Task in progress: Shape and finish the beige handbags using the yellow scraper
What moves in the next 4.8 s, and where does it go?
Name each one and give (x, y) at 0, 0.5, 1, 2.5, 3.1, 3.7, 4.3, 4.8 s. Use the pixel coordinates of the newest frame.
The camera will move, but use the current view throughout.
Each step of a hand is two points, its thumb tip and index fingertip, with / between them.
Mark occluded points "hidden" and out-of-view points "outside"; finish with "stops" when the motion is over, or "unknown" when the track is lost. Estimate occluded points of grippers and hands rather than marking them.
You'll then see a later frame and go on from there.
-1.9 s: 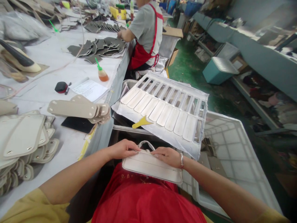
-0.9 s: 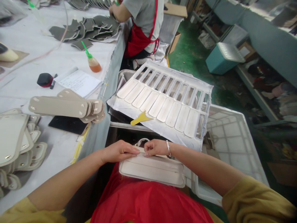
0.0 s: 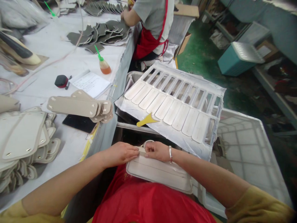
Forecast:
left hand: (137, 157)/(141, 155) (142, 161)/(143, 156) (140, 164)/(143, 158) (176, 197)/(179, 195) (176, 190)/(174, 186) (172, 185)/(172, 182) (168, 180)/(165, 181) (163, 180)/(163, 177)
right hand: (145, 156)/(150, 154) (168, 164)/(174, 163) (146, 152)/(149, 154) (190, 200)/(186, 199) (182, 191)/(182, 206) (178, 186)/(172, 189) (176, 182)/(169, 188) (168, 179)/(162, 190)

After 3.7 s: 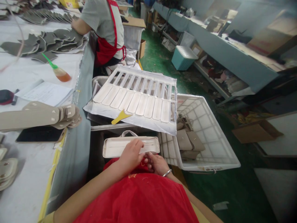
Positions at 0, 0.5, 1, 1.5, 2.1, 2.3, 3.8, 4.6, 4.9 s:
beige handbag: (130, 144) (132, 143) (131, 142) (130, 143) (129, 142) (129, 142) (135, 141) (137, 150) (135, 149)
yellow scraper: (121, 116) (121, 116) (121, 116) (121, 116) (121, 116) (121, 116) (121, 117) (165, 127) (163, 145)
left hand: (142, 152)/(142, 149) (139, 149)/(137, 152) (135, 151)/(135, 149) (122, 149)/(123, 151) (122, 147)/(122, 149) (115, 148)/(114, 149) (119, 116)/(118, 117) (162, 140)/(159, 141) (156, 140)/(156, 141)
right hand: (147, 150)/(145, 156) (145, 149)/(142, 156) (138, 148)/(137, 159) (134, 148)/(131, 157) (124, 147)/(122, 158) (121, 147)/(119, 157) (143, 149)/(136, 155) (178, 116)/(170, 121) (166, 135)/(167, 143)

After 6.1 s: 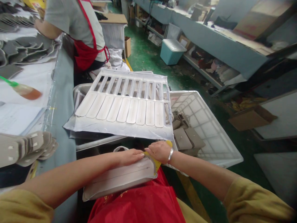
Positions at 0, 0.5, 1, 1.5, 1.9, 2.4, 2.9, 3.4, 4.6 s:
beige handbag: (121, 177) (123, 170) (123, 172) (119, 175) (118, 175) (119, 175) (117, 175) (116, 174) (118, 176)
yellow scraper: (158, 158) (152, 155) (136, 163) (157, 176) (176, 188) (174, 187) (167, 187) (164, 194) hidden
left hand: (145, 156)/(145, 159) (145, 179)/(140, 154) (126, 189)/(118, 159) (153, 189)/(148, 155) (153, 182)/(147, 156) (148, 175)/(149, 154) (145, 176)/(148, 155) (151, 165)/(148, 154) (152, 186)/(148, 160)
right hand: (145, 149)/(151, 153) (136, 154)/(142, 154) (118, 161)/(124, 158) unknown

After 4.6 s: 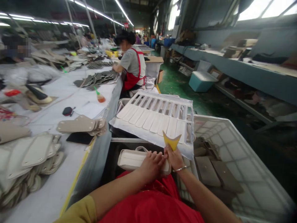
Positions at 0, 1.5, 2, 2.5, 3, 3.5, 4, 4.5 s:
beige handbag: (141, 161) (141, 158) (142, 157) (144, 156) (144, 156) (141, 157) (129, 161) (137, 159)
yellow scraper: hidden (124, 142) (122, 139) (125, 140) (132, 145) (142, 147) (144, 170) (135, 152)
left hand: (166, 177)/(165, 155) (103, 141)/(108, 150) (114, 145)/(120, 150) (116, 146)/(123, 151) (121, 145)/(129, 149) (121, 138)/(130, 144) (120, 150)/(125, 148) (122, 137)/(128, 139)

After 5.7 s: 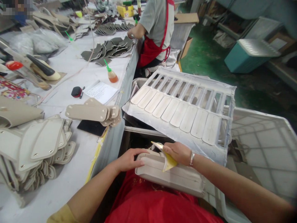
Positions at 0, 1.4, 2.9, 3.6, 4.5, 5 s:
beige handbag: (168, 173) (168, 171) (164, 172) (164, 175) (162, 175) (167, 181)
yellow scraper: (168, 159) (179, 195) (164, 164) (165, 165) (175, 208) (141, 198)
left hand: (145, 162)/(150, 154) (143, 182)/(149, 152) (143, 183)/(146, 148) (144, 182)/(149, 155) (138, 156)/(144, 150) (127, 154)/(142, 150)
right hand: (163, 147)/(166, 154) (173, 186)/(175, 190) (153, 153)/(156, 154) (152, 155)/(156, 155) (168, 197)/(174, 203) (141, 190)/(143, 193)

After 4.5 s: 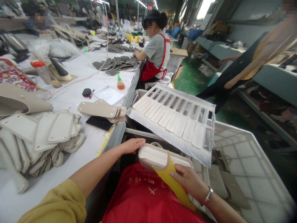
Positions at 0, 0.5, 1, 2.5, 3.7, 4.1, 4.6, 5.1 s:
beige handbag: (163, 159) (168, 163) (168, 159) (172, 165) (165, 156) (160, 162) (161, 158) (160, 157)
yellow scraper: (174, 180) (147, 177) (136, 170) hidden (139, 134) (145, 128) (156, 129) hidden
left hand: (145, 143)/(148, 142) (137, 141)/(147, 141) (139, 140)/(148, 142) (158, 145)/(154, 140) (142, 147)/(143, 142) (138, 151)/(141, 144) (141, 146)/(144, 143) (140, 145)/(145, 141)
right hand: (170, 171)/(173, 177) (147, 169)/(148, 174) (140, 162)/(138, 167) unknown

